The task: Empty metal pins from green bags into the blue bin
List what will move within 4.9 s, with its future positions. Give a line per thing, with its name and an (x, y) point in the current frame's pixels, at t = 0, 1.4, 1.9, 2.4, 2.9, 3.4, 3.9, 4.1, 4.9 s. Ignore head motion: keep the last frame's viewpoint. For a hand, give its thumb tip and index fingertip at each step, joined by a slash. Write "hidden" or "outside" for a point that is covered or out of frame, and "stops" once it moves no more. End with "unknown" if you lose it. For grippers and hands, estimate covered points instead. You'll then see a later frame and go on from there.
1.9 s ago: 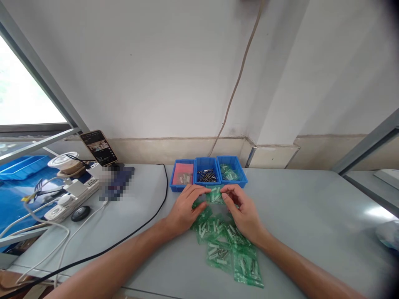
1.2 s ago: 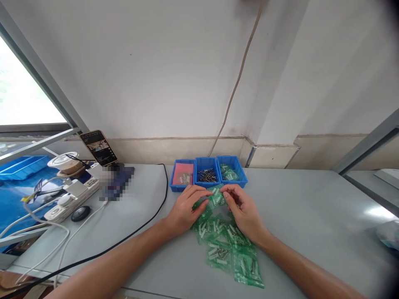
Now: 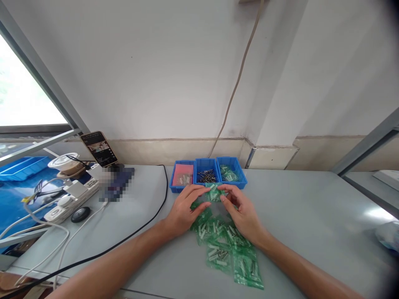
left hand: (209, 204)/(211, 190) (209, 203)/(211, 192) (208, 202)/(210, 191) (208, 202)/(209, 192) (207, 201)/(209, 192) (207, 201)/(209, 192) (208, 204)/(211, 192) (205, 201)/(211, 191) (204, 197)/(206, 193)

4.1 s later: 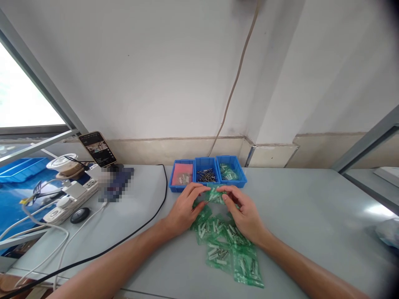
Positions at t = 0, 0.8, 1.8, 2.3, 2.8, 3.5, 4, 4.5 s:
left hand: (204, 200)/(210, 190) (203, 196)/(205, 192) (211, 207)/(211, 190) (212, 209)/(213, 190) (208, 204)/(213, 190) (206, 206)/(212, 188) (208, 205)/(213, 190) (205, 199)/(203, 204)

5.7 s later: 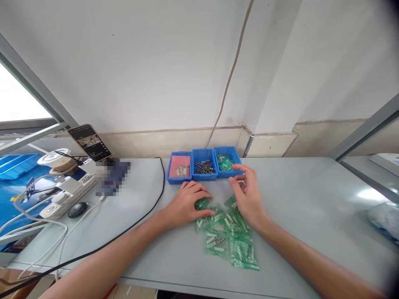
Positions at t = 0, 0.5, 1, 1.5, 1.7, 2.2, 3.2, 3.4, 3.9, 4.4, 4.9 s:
small green bag of metal pins: (217, 216) (217, 216) (217, 216) (214, 215) (214, 215) (211, 199) (209, 189) stops
left hand: (215, 216)/(213, 201) (210, 205)/(209, 201) (205, 193)/(207, 191) (200, 188)/(202, 180) (201, 189)/(201, 183) (203, 192)/(205, 187) (202, 191)/(201, 177) (204, 193)/(203, 176) (205, 196)/(204, 177) (204, 196)/(205, 178) (203, 194)/(208, 183)
right hand: (231, 177)/(232, 168) (221, 186)/(217, 188) (218, 189)/(214, 192) (208, 216)/(197, 216) (208, 216)/(198, 216) (210, 205)/(203, 205) (217, 192)/(215, 180) (217, 191)/(215, 186) (217, 190)/(214, 179) (219, 189)/(217, 179) (215, 193)/(220, 198)

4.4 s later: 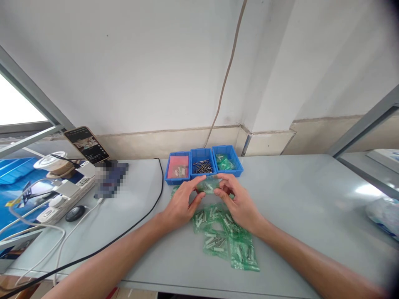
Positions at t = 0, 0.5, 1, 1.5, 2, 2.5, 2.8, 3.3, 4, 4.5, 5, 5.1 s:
small green bag of metal pins: (209, 184) (210, 187) (208, 186) (207, 192) (209, 192) (209, 193) (209, 191) (212, 190) (214, 187) (211, 193) stops
left hand: (202, 196)/(204, 178) (201, 194)/(207, 183) (202, 194)/(204, 179) (201, 193)/(203, 179) (202, 196)/(207, 185) (200, 196)/(207, 186) (203, 195)/(202, 199) (209, 204)/(206, 205) (200, 195)/(210, 187) (201, 197)/(209, 185) (204, 197)/(204, 178) (204, 197)/(203, 177)
right hand: (217, 189)/(215, 179) (213, 193)/(219, 198) (213, 192)/(223, 202) (214, 192)/(219, 201) (215, 192)/(219, 198) (218, 188)/(215, 188) (215, 190)/(213, 190) (217, 186)/(220, 180) (221, 183)/(228, 194) (218, 187)/(220, 194) (217, 190)/(215, 194) (216, 191)/(214, 195)

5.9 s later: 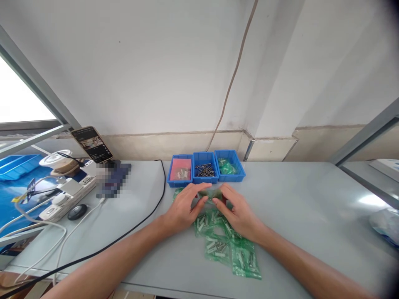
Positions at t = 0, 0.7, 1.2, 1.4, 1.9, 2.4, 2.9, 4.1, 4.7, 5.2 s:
left hand: (206, 201)/(211, 187) (202, 198)/(212, 191) (208, 201)/(210, 198) (208, 202)/(208, 202) (204, 200)/(209, 187) (202, 197)/(212, 191) (203, 194)/(205, 194) (209, 200)/(207, 202) (208, 200)/(210, 199) (203, 195)/(204, 186)
right hand: (216, 198)/(223, 208) (220, 194)/(220, 192) (217, 197)/(215, 198) (218, 197)/(214, 199) (219, 195)/(217, 198) (220, 192)/(219, 196) (219, 194)/(217, 194) (216, 199)/(214, 197) (216, 198)/(214, 199) (218, 195)/(220, 194)

